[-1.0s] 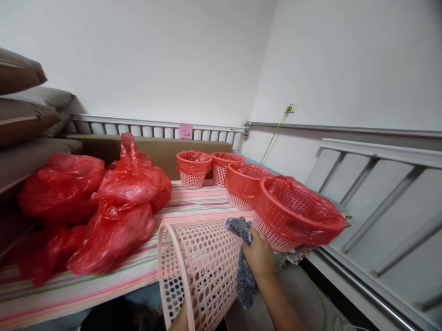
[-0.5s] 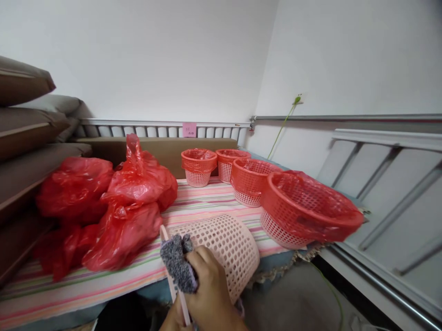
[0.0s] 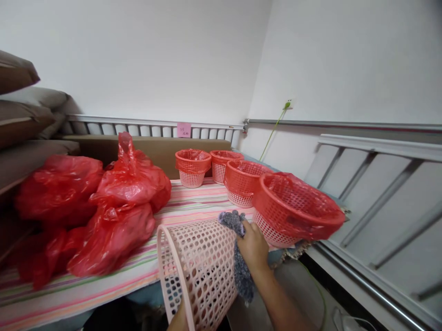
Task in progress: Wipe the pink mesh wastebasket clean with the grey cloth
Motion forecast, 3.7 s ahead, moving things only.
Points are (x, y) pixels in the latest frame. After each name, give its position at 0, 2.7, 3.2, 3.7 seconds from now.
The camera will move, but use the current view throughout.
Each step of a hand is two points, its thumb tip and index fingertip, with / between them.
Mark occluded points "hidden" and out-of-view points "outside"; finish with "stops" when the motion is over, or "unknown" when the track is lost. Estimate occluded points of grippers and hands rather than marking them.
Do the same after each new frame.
grey cloth: (239, 252) (175, 255) (242, 252) (217, 246)
right hand: (241, 232)/(242, 224) (189, 267)/(182, 253) (244, 232)/(243, 223) (221, 245)/(217, 234)

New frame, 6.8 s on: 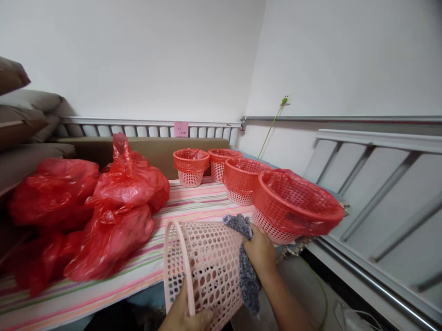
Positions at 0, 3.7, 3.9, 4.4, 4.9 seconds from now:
pink mesh wastebasket: (207, 273) hidden (215, 279) (213, 272) (212, 263)
grey cloth: (245, 257) (219, 251) (219, 257) (212, 256) (226, 245)
right hand: (247, 235)/(247, 226) (210, 223)/(207, 220) (204, 229)/(202, 229) (202, 225)/(202, 219) (220, 215)/(215, 208)

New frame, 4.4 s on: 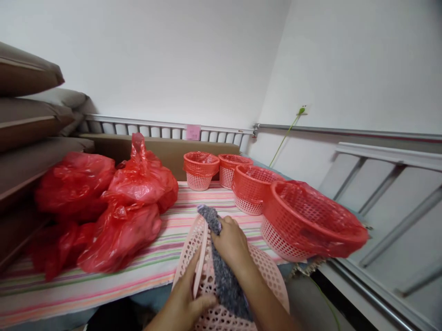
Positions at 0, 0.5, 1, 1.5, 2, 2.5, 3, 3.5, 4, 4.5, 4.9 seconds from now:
pink mesh wastebasket: (224, 280) (222, 271) (222, 268) (225, 263) (234, 271) (235, 283) (233, 281) (230, 261) (231, 267) (232, 273) (221, 270)
grey cloth: (222, 263) (237, 254) (226, 261) (216, 252) (209, 262) (205, 266) (187, 268) (199, 270) (209, 262) (202, 265) (214, 256)
left hand: (213, 293)/(205, 246) (210, 288)/(213, 269) (213, 289)/(218, 267) (208, 278)/(206, 257) (204, 282)/(201, 250) (198, 306)/(193, 267) (194, 324)/(197, 268) (204, 301)/(218, 284) unknown
right hand: (213, 230)/(212, 224) (232, 222)/(226, 213) (228, 241)/(213, 230) (215, 232)/(206, 223) (211, 259)/(200, 238) (204, 245)/(200, 234) (195, 259)/(186, 252) (212, 277)/(199, 254) (215, 254)/(208, 246) (214, 260)/(205, 254) (220, 248)/(212, 241)

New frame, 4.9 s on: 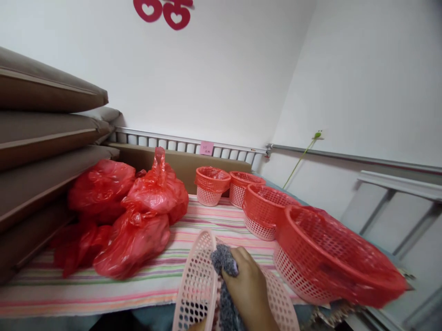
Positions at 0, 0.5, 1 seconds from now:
grey cloth: (225, 276) (206, 277) (214, 290)
left hand: (219, 301)/(235, 308) outside/(223, 284) unknown
right hand: (231, 268)/(224, 259) (219, 277)/(210, 268) (223, 290)/(214, 276)

